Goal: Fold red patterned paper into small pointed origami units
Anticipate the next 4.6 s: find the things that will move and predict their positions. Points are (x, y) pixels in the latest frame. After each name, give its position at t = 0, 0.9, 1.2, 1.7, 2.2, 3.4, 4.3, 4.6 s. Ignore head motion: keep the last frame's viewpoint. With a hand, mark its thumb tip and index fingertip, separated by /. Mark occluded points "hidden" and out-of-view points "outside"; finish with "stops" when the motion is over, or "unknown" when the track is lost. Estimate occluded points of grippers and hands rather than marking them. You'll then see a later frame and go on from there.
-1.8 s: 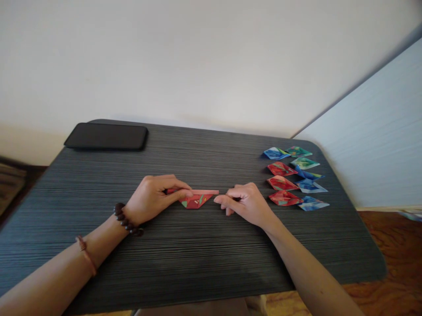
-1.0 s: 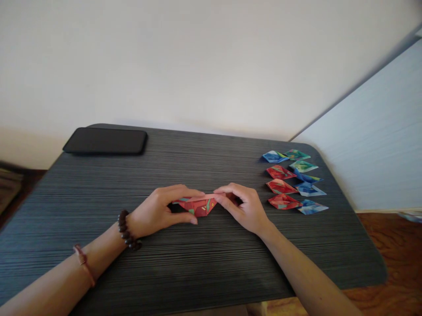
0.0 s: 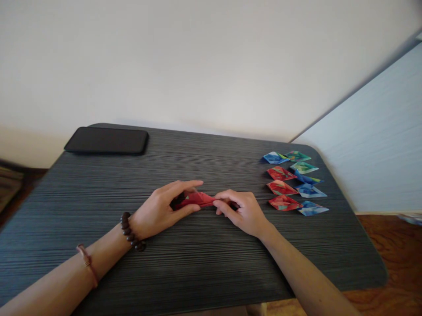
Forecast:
red patterned origami paper: (195, 199) (194, 208) (194, 209) (205, 202) (200, 196) (189, 207) (183, 214) (181, 214)
left hand: (196, 207)/(200, 184) (201, 213)/(203, 204) (200, 214)/(205, 206) (194, 211)/(205, 202) (190, 202)/(201, 192) (200, 210)/(206, 208) (206, 213)/(206, 219) (204, 216)/(204, 223)
right hand: (217, 205)/(214, 203) (216, 207)/(214, 201) (216, 207)/(213, 199) (216, 204)/(215, 204) (222, 197)/(218, 196) (211, 211)/(213, 196) (211, 219)/(206, 215) (214, 223)/(203, 221)

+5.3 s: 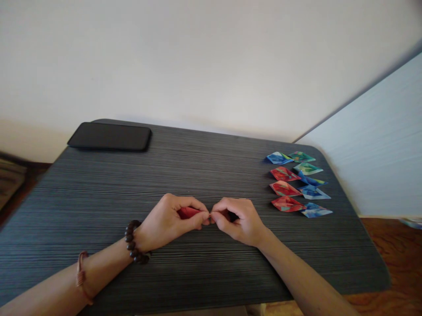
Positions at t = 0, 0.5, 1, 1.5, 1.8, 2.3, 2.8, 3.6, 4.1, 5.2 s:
red patterned origami paper: (187, 212) (188, 213) (202, 199) (218, 207) (218, 208) (220, 211) (222, 205) (223, 205) (226, 210) (227, 212)
left hand: (208, 217)/(209, 220) (207, 216)/(207, 219) (204, 205)/(206, 202) (205, 209)/(193, 201) (200, 207)/(191, 205) (197, 205)/(203, 204) (201, 204)/(202, 207) (198, 207)/(202, 203) (204, 210)/(206, 209) (204, 213)/(207, 212)
right hand: (214, 217)/(214, 221) (213, 219)/(212, 221) (225, 202)/(222, 199) (217, 213)/(217, 203) (217, 215)/(213, 206) (218, 214)/(212, 209) (214, 209)/(212, 204) (213, 211)/(209, 203) (212, 213)/(213, 209) (213, 213)/(210, 213)

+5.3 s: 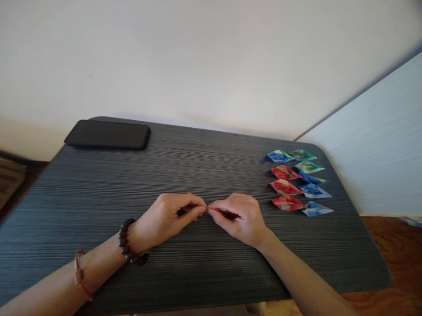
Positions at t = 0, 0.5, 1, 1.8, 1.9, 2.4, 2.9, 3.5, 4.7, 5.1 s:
red patterned origami paper: (226, 212) (227, 211) (216, 199) (209, 209) (209, 209) (207, 201) (207, 203) (205, 203) (205, 204) (204, 199)
left hand: (203, 211)/(205, 210) (202, 209)/(205, 209) (204, 204)/(204, 194) (201, 196)/(202, 190) (201, 198)/(202, 191) (202, 198)/(202, 188) (202, 201)/(207, 186) (198, 199)/(205, 180) (206, 201)/(208, 186) (193, 193)/(204, 182)
right hand: (212, 212)/(208, 212) (212, 211)/(209, 211) (218, 201)/(215, 196) (209, 216)/(207, 199) (210, 216)/(208, 199) (213, 207)/(212, 209) (215, 204)/(216, 211) (212, 206)/(214, 214) (217, 205)/(209, 198) (222, 204)/(207, 194)

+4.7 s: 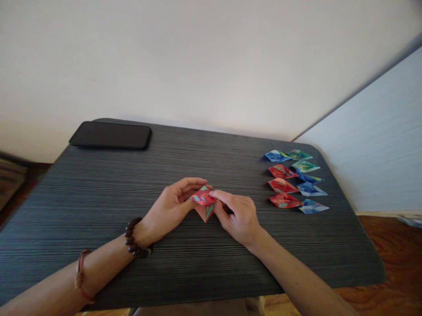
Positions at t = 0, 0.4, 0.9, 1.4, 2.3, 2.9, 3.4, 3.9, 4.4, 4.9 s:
red patterned origami paper: (204, 201) (203, 196) (204, 196) (205, 197) (204, 197) (204, 196) (206, 194) (207, 191) stops
left hand: (205, 198)/(207, 184) (193, 190)/(204, 180) (200, 193)/(206, 180) (203, 197)/(206, 180) (207, 200)/(210, 189) (206, 199)/(207, 187) (203, 195)/(208, 185) (201, 191)/(208, 181) (197, 186)/(206, 185) (199, 186)/(206, 183)
right hand: (216, 203)/(208, 195) (221, 202)/(207, 192) (221, 202)/(206, 193) (216, 198)/(217, 189) (215, 198)/(213, 201) (215, 194)/(213, 195) (216, 193)/(214, 194) (220, 190)/(216, 192) (220, 191)/(217, 192) (219, 193)/(217, 196)

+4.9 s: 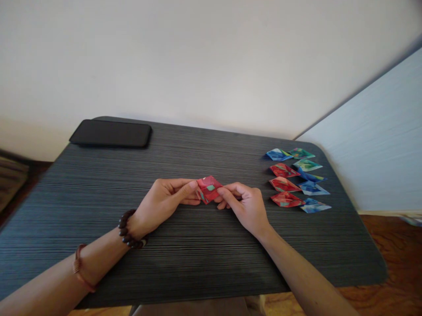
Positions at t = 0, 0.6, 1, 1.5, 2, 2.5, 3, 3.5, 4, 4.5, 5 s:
red patterned origami paper: (208, 189) (208, 189) (207, 189) (207, 190) (207, 190) (206, 193) (207, 192) (207, 195) (207, 197) (206, 198) (209, 202)
left hand: (199, 184)/(207, 182) (201, 186)/(208, 183) (200, 185)/(209, 183) (200, 186)/(208, 182) (199, 186)/(208, 183) (199, 186)/(211, 186) (205, 198)/(210, 190) (207, 203)/(210, 196) (208, 204)/(214, 197) (212, 207)/(214, 197) (210, 205)/(215, 202)
right hand: (220, 191)/(218, 194) (217, 194)/(218, 198) (217, 195)/(218, 198) (217, 196)/(217, 200) (217, 197)/(216, 202) (218, 196)/(220, 201) (217, 199)/(220, 206) (215, 201)/(217, 191) (217, 202)/(214, 198) (215, 199)/(213, 199) (216, 198)/(217, 198)

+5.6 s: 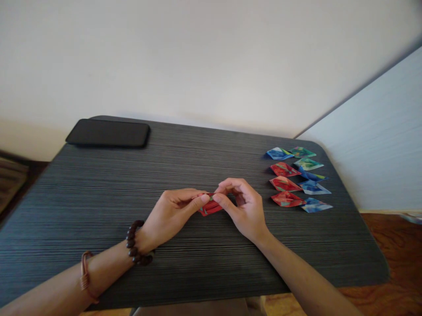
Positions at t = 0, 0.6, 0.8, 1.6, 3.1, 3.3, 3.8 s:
left hand: (209, 199)/(213, 208) (204, 192)/(206, 190) (202, 189)/(208, 191) (208, 199)/(211, 197) (204, 203)/(208, 198) (205, 207)/(209, 200) (208, 210)/(208, 198)
right hand: (216, 198)/(221, 188) (216, 197)/(214, 197) (214, 198)/(215, 202) (217, 200)/(218, 210) (214, 193)/(216, 195) (215, 198)/(212, 193) (226, 206)/(221, 197)

